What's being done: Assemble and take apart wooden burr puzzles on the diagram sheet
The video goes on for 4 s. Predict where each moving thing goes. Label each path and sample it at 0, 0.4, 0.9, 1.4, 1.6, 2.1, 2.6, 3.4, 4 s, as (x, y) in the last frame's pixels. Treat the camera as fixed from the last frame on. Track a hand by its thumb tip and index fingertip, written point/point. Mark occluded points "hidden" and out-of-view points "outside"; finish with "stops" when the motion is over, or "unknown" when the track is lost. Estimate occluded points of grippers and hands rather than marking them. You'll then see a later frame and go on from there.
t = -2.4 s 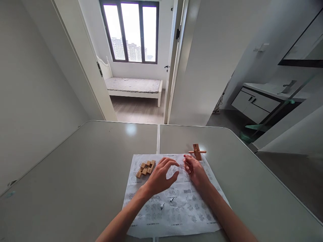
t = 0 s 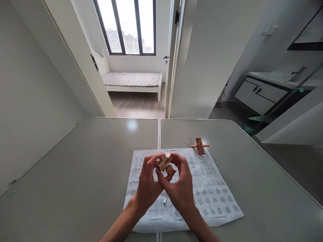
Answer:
notched light wooden puzzle piece: (166, 166) (166, 173) (166, 179) (168, 183) (168, 184) (165, 184) (160, 185) (157, 193) (142, 181)
notched light wooden puzzle piece: (164, 162) (165, 168) (164, 172) (165, 175) (166, 176) (163, 175) (160, 176) (158, 181) (140, 175)
left hand: (169, 170)/(163, 157) (173, 184)/(161, 160) (172, 190)/(162, 167) (169, 190)/(163, 174) (169, 190)/(163, 176) (171, 196)/(160, 171) (152, 177)/(158, 171) (157, 175)/(161, 180) (149, 186)/(141, 170)
right hand: (160, 171)/(170, 156) (171, 166)/(168, 167) (169, 167)/(171, 175) (170, 171)/(172, 177) (171, 171)/(173, 177) (169, 171)/(166, 178) (163, 175)/(164, 182) (159, 177)/(164, 186) (153, 174)/(154, 171)

